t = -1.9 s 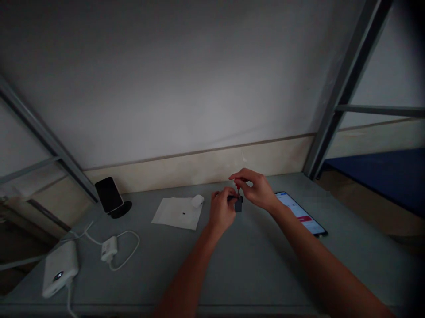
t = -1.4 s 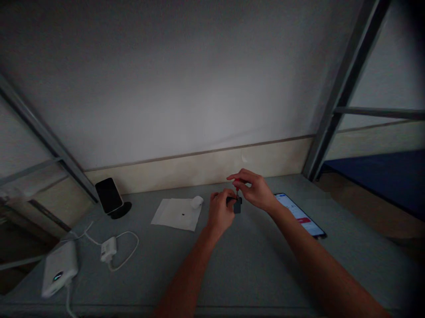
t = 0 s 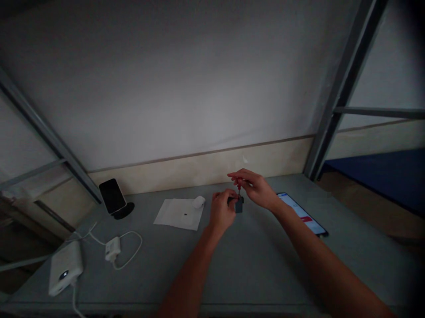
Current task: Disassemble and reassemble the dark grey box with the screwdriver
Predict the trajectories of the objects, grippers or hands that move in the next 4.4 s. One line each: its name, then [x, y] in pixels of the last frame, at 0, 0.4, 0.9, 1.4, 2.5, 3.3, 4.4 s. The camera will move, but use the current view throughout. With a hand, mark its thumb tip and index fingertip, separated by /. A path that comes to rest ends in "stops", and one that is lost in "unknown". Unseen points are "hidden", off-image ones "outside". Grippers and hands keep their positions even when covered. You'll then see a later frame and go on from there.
dark grey box: [238, 205] [238, 205] [238, 203] [225, 203] [225, 203] [228, 204] [226, 208]
left hand: [236, 200]/[239, 197] [234, 200]/[240, 198] [235, 200]/[239, 194] [255, 213]/[266, 204] [186, 202]/[189, 205] [195, 192]/[199, 193] [204, 194]/[206, 196]
right hand: [239, 181]/[227, 176] [234, 183]/[225, 177] [234, 182]/[227, 175] [233, 183]/[226, 176] [236, 180]/[228, 175] [233, 195]/[226, 191] [232, 219]/[223, 198]

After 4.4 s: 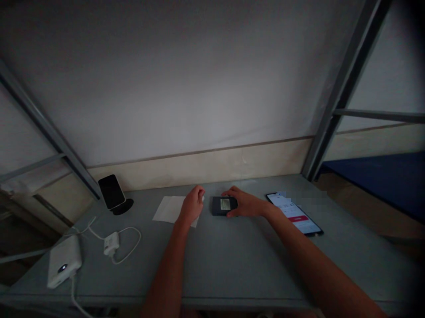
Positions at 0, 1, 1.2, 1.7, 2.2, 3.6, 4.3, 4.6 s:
red-handled screwdriver: hidden hidden [234, 182] [224, 185] [222, 185] [215, 184] stops
left hand: [202, 191]/[205, 193] [212, 190]/[214, 191] [214, 192]/[215, 193] [214, 194]/[216, 196] [216, 195]/[217, 197] [214, 199]/[218, 199] [214, 197]/[219, 196] [214, 192]/[217, 190]
right hand: [229, 216]/[222, 196] [229, 189]/[225, 189] [234, 178]/[229, 170] [227, 179]/[231, 181] [222, 184]/[218, 178] [213, 183]/[209, 182] [212, 188]/[204, 180] [212, 187]/[205, 180]

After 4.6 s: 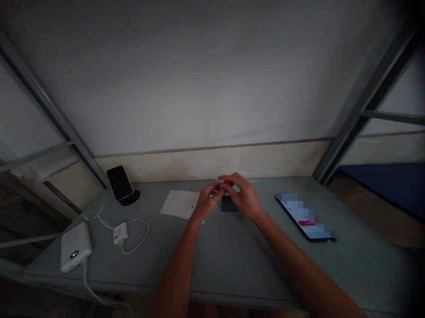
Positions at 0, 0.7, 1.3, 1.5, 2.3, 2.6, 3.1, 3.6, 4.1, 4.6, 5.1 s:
red-handled screwdriver: [226, 184] [227, 185] [247, 182] [247, 182] [247, 184] [246, 184] [237, 185] [237, 186] [235, 186] [240, 183] [240, 183]
left hand: [225, 190]/[227, 188] [227, 203]/[227, 190] [192, 209]/[194, 209] [190, 208]/[193, 208] [206, 197]/[207, 196] [226, 199]/[222, 198] [227, 194]/[223, 190] [226, 191]/[227, 190] [229, 192]/[229, 191] [229, 190]/[228, 197] [235, 197]/[230, 197]
right hand: [224, 185]/[217, 178] [226, 185]/[219, 180] [251, 172]/[246, 168] [250, 172]/[244, 169] [247, 175]/[242, 173] [246, 176]/[243, 174] [236, 180]/[233, 178] [235, 182]/[232, 180] [235, 183]/[230, 181] [242, 177]/[240, 174] [244, 175]/[242, 173]

